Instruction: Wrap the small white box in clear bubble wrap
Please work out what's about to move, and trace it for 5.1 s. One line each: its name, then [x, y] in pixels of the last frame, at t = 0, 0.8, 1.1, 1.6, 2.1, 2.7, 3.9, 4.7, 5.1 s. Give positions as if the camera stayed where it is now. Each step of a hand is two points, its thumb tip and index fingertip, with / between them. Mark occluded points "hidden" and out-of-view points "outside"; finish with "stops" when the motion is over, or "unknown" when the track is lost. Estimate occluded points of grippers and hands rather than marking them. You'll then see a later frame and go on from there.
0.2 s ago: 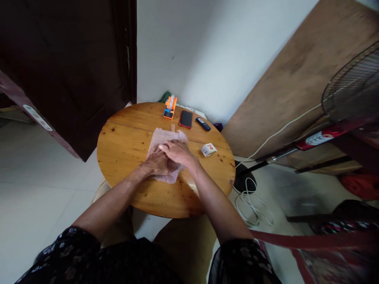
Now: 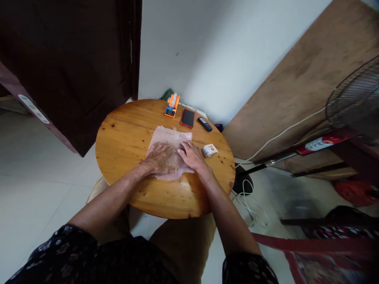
clear bubble wrap sheet: [170, 152] [170, 153] [171, 155] [171, 155] [171, 155] [171, 155] [172, 156] [176, 146] [175, 145]
small white box with red logo: [210, 150] [210, 150] [204, 147] [194, 142] [181, 148] [172, 151] [171, 152] [176, 150] [173, 150]
left hand: [174, 169]/[174, 151] [180, 174]/[183, 155] [180, 182]/[184, 161] [181, 182]/[185, 161] [160, 149]/[164, 150] [165, 150]/[168, 145] [154, 176]/[159, 172] [165, 144]/[165, 144] [172, 148]/[167, 145]
right hand: [179, 149]/[179, 143] [185, 151]/[184, 145] [194, 145]/[194, 141] [191, 144]/[193, 135] [179, 149]/[180, 141] [173, 158]/[172, 142] [171, 159]/[171, 147] [183, 152]/[181, 145] [181, 148]/[182, 152]

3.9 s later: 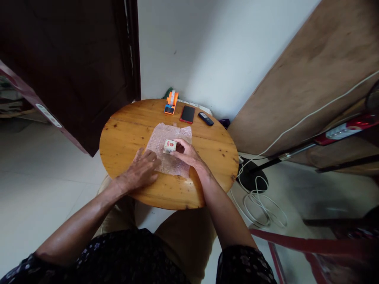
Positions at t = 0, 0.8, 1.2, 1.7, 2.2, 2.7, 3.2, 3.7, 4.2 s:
clear bubble wrap sheet: [169, 149] [174, 140] [173, 139] [171, 141] [172, 141] [176, 143] [176, 142] [172, 142] [172, 140]
left hand: [154, 169]/[158, 166] [164, 139]/[164, 139] [170, 143]/[166, 140] [167, 140]/[166, 142] [175, 146]/[169, 146] [173, 147]/[169, 147] [173, 146]/[170, 146] [157, 141]/[161, 137] [156, 148]/[151, 149]
right hand: [170, 153]/[170, 142] [180, 145]/[180, 139] [179, 142]/[181, 146] [182, 141]/[185, 145] [180, 142]/[184, 147] [181, 147]/[184, 149] [182, 143]/[178, 142] [170, 151]/[167, 146] [168, 150]/[165, 147]

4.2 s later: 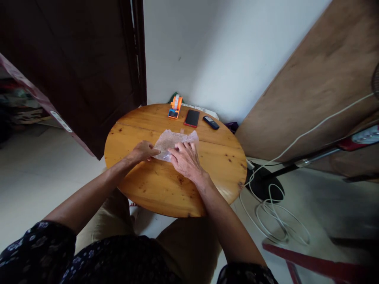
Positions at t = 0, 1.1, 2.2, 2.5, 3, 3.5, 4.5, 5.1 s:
left hand: [159, 153]/[154, 154] [174, 157]/[178, 155] [174, 157]/[178, 157] [176, 157]/[179, 155] [178, 154]/[176, 152] [176, 156]/[177, 152] [176, 157]/[179, 153] [176, 158]/[181, 155]
right hand: [171, 155]/[168, 152] [186, 148]/[184, 141] [181, 150]/[185, 141] [183, 153]/[183, 143] [179, 160]/[179, 144] [190, 141]/[181, 138] [192, 136]/[186, 136] [184, 144]/[181, 140]

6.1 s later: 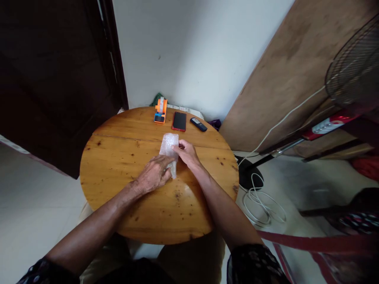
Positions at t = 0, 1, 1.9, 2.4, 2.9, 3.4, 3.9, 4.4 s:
clear bubble wrap sheet: [169, 153] [169, 153] [169, 153] [167, 160] [167, 169] [164, 172] [166, 167] [162, 162]
left hand: [168, 169]/[176, 160] [167, 170]/[177, 161] [168, 169]/[173, 159] [167, 166]/[158, 145] [165, 171]/[167, 160] [159, 180]/[169, 164] [164, 170]/[168, 161] [163, 157]/[162, 163]
right hand: [171, 147]/[173, 148] [171, 143]/[172, 146] [171, 142]/[171, 143] [168, 153]/[170, 154] [173, 171]/[167, 168] [172, 177]/[163, 174] [170, 165]/[167, 164] [164, 169]/[163, 154]

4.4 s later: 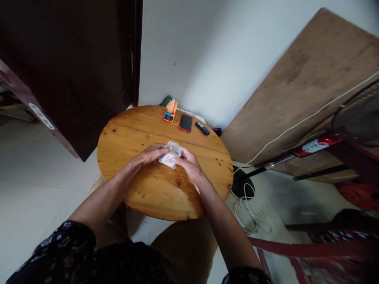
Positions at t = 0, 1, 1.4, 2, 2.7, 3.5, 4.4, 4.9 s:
left hand: [172, 150]/[169, 156] [174, 159]/[175, 152] [172, 155]/[170, 151] [168, 151]/[169, 150] [168, 151]/[168, 148] [166, 151]/[171, 152] [161, 143]/[163, 139] [165, 147]/[166, 143]
right hand: [172, 159]/[172, 148] [175, 144]/[174, 146] [174, 148]/[170, 149] [174, 149]/[169, 149] [173, 154]/[169, 156] [176, 154]/[170, 152] [183, 146]/[179, 146] [182, 148]/[178, 148]

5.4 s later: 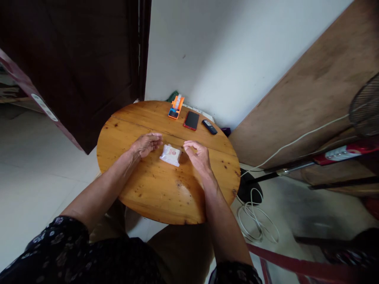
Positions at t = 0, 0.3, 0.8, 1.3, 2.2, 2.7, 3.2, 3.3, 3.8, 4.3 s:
left hand: [160, 138]/[161, 136] [160, 139]/[161, 137] [164, 141]/[164, 140] [164, 147]/[167, 144] [166, 148]/[168, 147] [176, 151]/[176, 149] [173, 149]/[174, 145] [171, 149]/[172, 142] [170, 137]/[168, 135] [169, 136]/[169, 136]
right hand: [186, 146]/[183, 148] [177, 153]/[176, 152] [174, 153]/[172, 154] [180, 149]/[179, 151] [174, 152]/[172, 154] [180, 146]/[178, 149] [179, 147]/[178, 149] [178, 146]/[178, 149] [186, 123]/[186, 123] [178, 144]/[176, 142]

